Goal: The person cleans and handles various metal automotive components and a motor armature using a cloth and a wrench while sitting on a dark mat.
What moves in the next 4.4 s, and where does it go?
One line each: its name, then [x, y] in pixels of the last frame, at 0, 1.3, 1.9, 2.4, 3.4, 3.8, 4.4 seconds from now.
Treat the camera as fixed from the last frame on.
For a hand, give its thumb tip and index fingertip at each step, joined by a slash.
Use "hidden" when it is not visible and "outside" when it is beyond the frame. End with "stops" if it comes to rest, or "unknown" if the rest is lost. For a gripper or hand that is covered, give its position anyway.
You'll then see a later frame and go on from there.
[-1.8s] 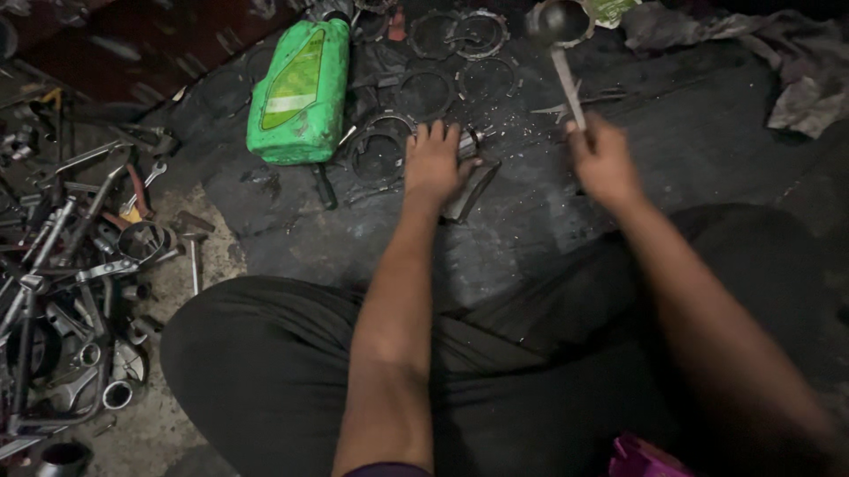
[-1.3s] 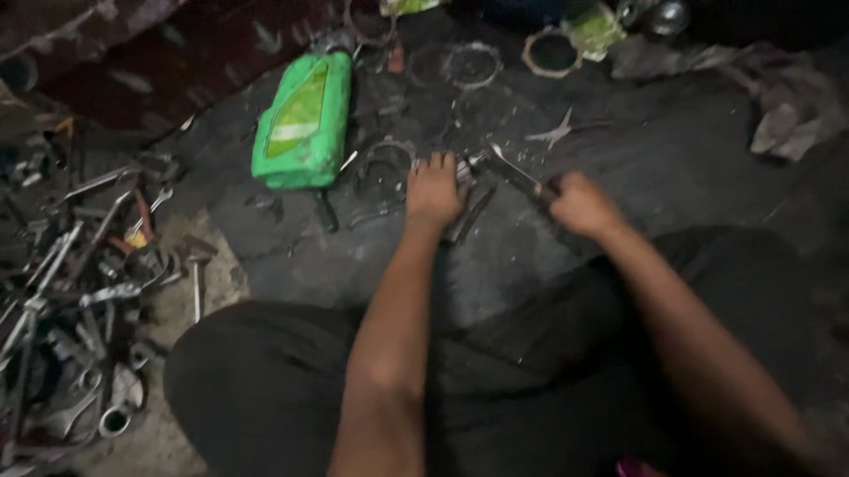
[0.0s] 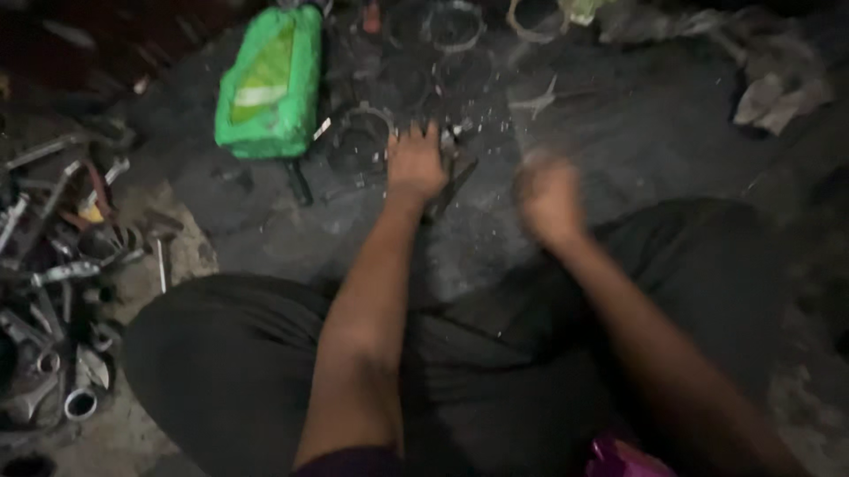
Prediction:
large silver open-ended wrench: [527, 139] [517, 116] [550, 83] [498, 156] [527, 64] [554, 59] [486, 150]
left hand: [451, 153]/[431, 122] [464, 146]/[436, 120] [455, 151]/[436, 117] [443, 126]/[427, 122] [448, 130]/[433, 128] [443, 128]/[430, 137] [433, 116]/[420, 119]
right hand: [526, 167]/[530, 173] [514, 139]/[505, 153] [540, 124]/[541, 116] [519, 186]/[516, 175] [539, 121]/[543, 144] [562, 116]/[554, 134] [505, 178]/[509, 177]

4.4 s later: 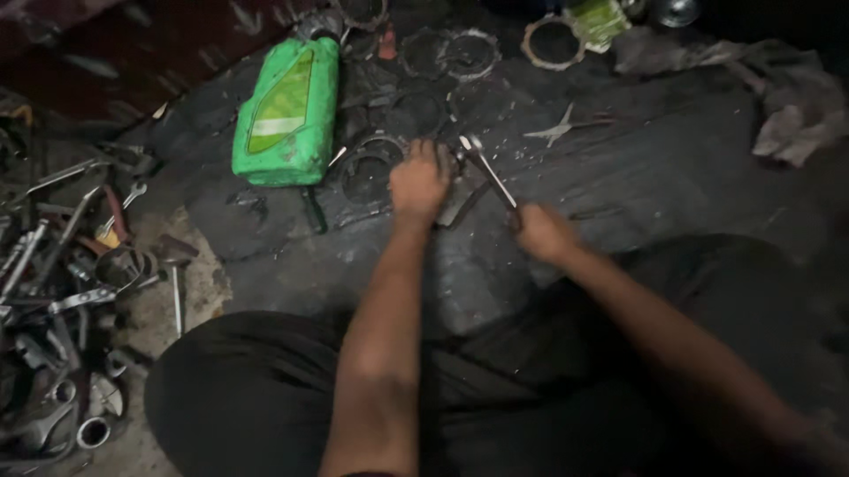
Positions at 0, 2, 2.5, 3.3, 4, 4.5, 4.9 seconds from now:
large silver open-ended wrench: [496, 183] [514, 201] [613, 106] [577, 112] [552, 117] [568, 162] [551, 160]
motor armature with copper end: [448, 162] [453, 169] [456, 193] [455, 181] [445, 174] stops
left hand: [444, 150]/[430, 152] [447, 149]/[438, 151] [452, 177]/[445, 184] [449, 172]/[444, 174] [436, 159]/[430, 163] [438, 153]/[431, 150] [438, 146]/[425, 141]
right hand: [516, 212]/[520, 210] [533, 191]/[535, 189] [592, 162]/[590, 153] [587, 192]/[579, 195] [550, 151]/[551, 175] [573, 157]/[590, 170] [559, 165]/[569, 172]

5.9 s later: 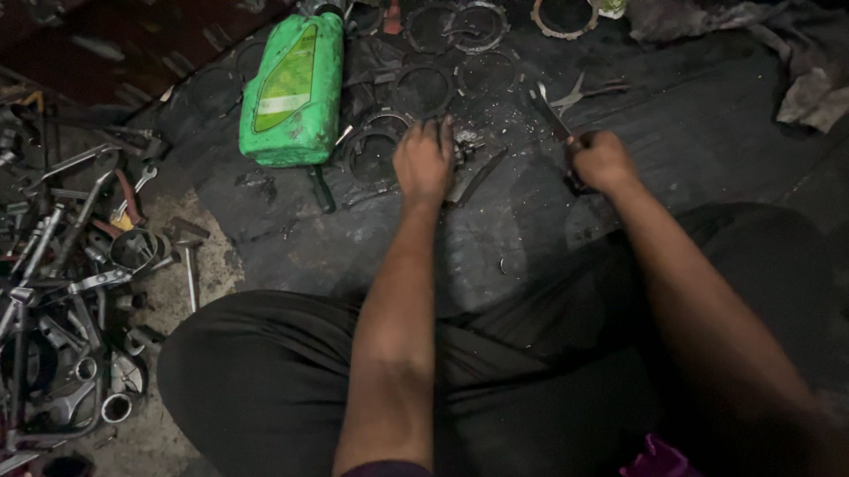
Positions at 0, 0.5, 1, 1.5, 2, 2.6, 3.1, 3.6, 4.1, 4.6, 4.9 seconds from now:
left hand: [447, 120]/[432, 123] [451, 134]/[427, 130] [442, 134]/[431, 134] [444, 134]/[432, 129] [441, 134]/[431, 129] [442, 135]/[430, 121] [443, 137]/[430, 124] [443, 135]/[426, 127] [347, 156]/[350, 160] [349, 162]/[328, 166] [349, 141]/[330, 139]
right hand: [571, 139]/[576, 151] [569, 137]/[575, 148] [503, 271]/[518, 250] [525, 181]/[514, 177] [535, 157]/[527, 154] [535, 159]/[525, 154] [532, 154]/[522, 154] [534, 149]/[521, 143] [534, 146]/[524, 145] [534, 156]/[528, 152] [527, 159]/[523, 158]

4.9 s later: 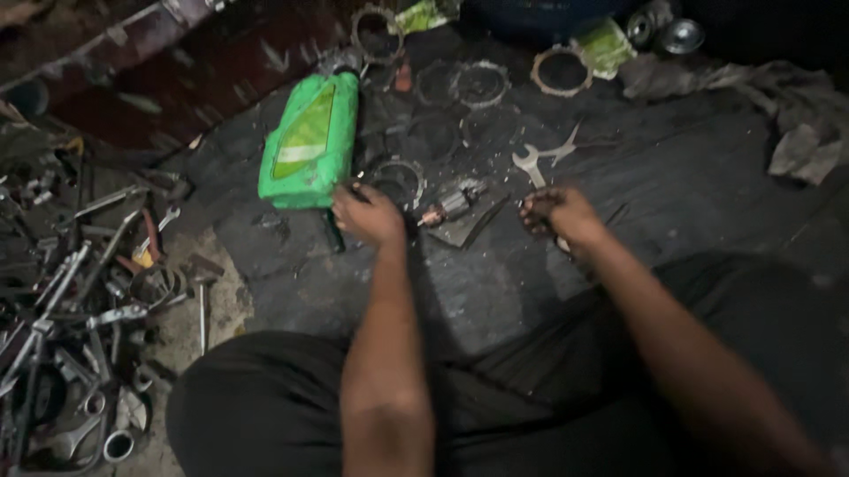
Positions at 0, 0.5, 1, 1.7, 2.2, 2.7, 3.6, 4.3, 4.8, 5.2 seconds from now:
green plastic oil jug: [309, 142] [300, 118] [301, 126] stops
stained grey rag: [763, 101] [763, 101] [836, 51] [842, 67] outside [372, 210] [386, 201] stops
left hand: [361, 185]/[344, 182] [376, 88]/[368, 78] [679, 54]/[672, 43] [731, 14]/[709, 7] outside [449, 180]/[440, 181] [482, 186]/[472, 166] [494, 194]/[492, 181] [482, 185]/[478, 174] [487, 195]/[484, 183]
right hand: [530, 206]/[526, 205] [535, 192]/[534, 191] [514, 191]/[516, 186] [509, 192]/[507, 184] [541, 167]/[542, 158] [528, 177]/[524, 170] [508, 201]/[494, 194] [505, 202]/[495, 190] [499, 202]/[500, 197] [500, 203]/[495, 191]

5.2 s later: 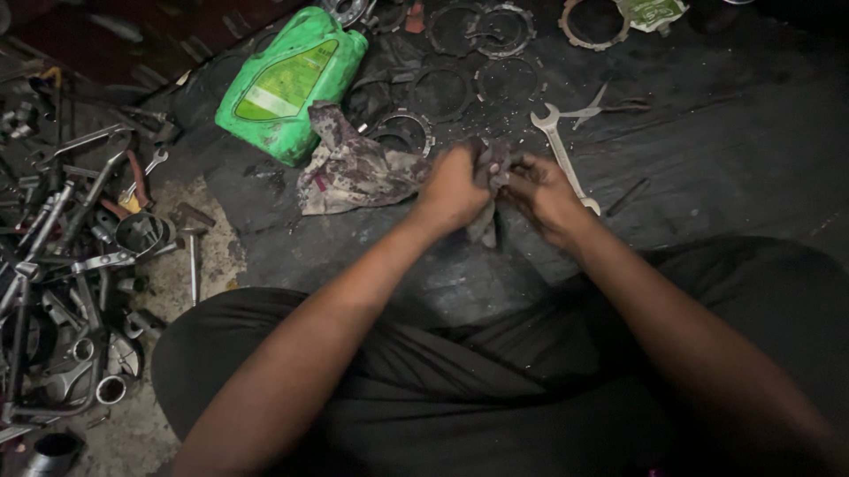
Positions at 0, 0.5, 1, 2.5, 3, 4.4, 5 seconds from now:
left hand: [487, 170]/[485, 156] [481, 137]/[479, 139] [489, 155]/[491, 147] [488, 168]/[484, 157] [497, 171]/[491, 158] [492, 171]/[488, 146] [493, 185]/[488, 163]
right hand: [502, 179]/[497, 166] [516, 159]/[518, 153] [505, 166]/[516, 149] [507, 173]/[503, 166] [506, 175]/[504, 168] [505, 171]/[496, 151] [516, 159]/[497, 159]

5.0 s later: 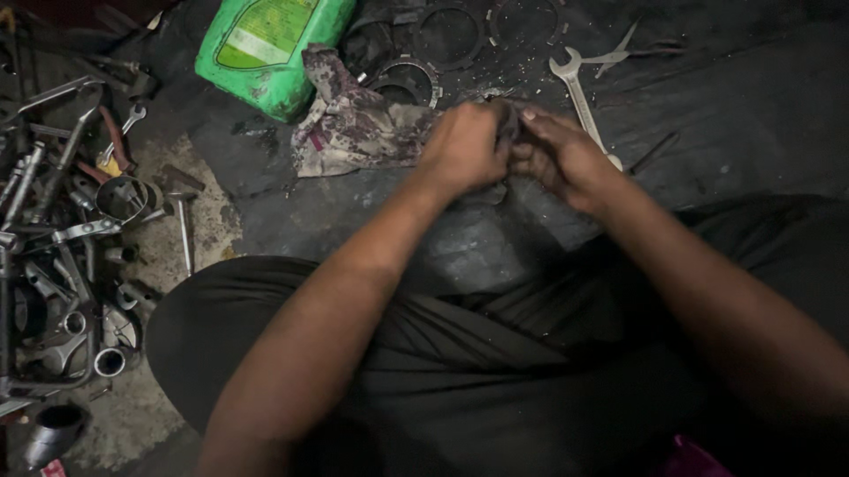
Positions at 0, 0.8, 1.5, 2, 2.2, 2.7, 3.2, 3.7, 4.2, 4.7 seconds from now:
large silver open-ended wrench: [585, 113] [585, 113] [585, 113] [585, 113] [585, 113] [641, 96] [648, 91] [659, 62] hidden hidden
stained grey rag: [371, 130] [374, 110] [331, 109] [335, 130] stops
motor armature with copper end: hidden hidden [461, 111] [469, 119] [472, 118] [475, 124] [470, 116] [473, 109] [464, 100] [472, 105]
left hand: [503, 146]/[497, 121] [447, 47]/[434, 23] [282, 13]/[266, 33] [458, 131]/[438, 94] [459, 142]/[466, 92] [471, 141]/[460, 100] [473, 136]/[453, 99] [480, 122]/[461, 86] [482, 120]/[448, 79] [481, 134]/[460, 75]
right hand: [530, 116]/[507, 116] [576, 88]/[564, 88] [524, 143]/[525, 148] [614, 135]/[630, 134] [583, 157]/[609, 142] [593, 132]/[605, 122] [601, 140]/[602, 125] [579, 125]/[586, 115] [571, 127]/[569, 116] [615, 83]/[603, 91]

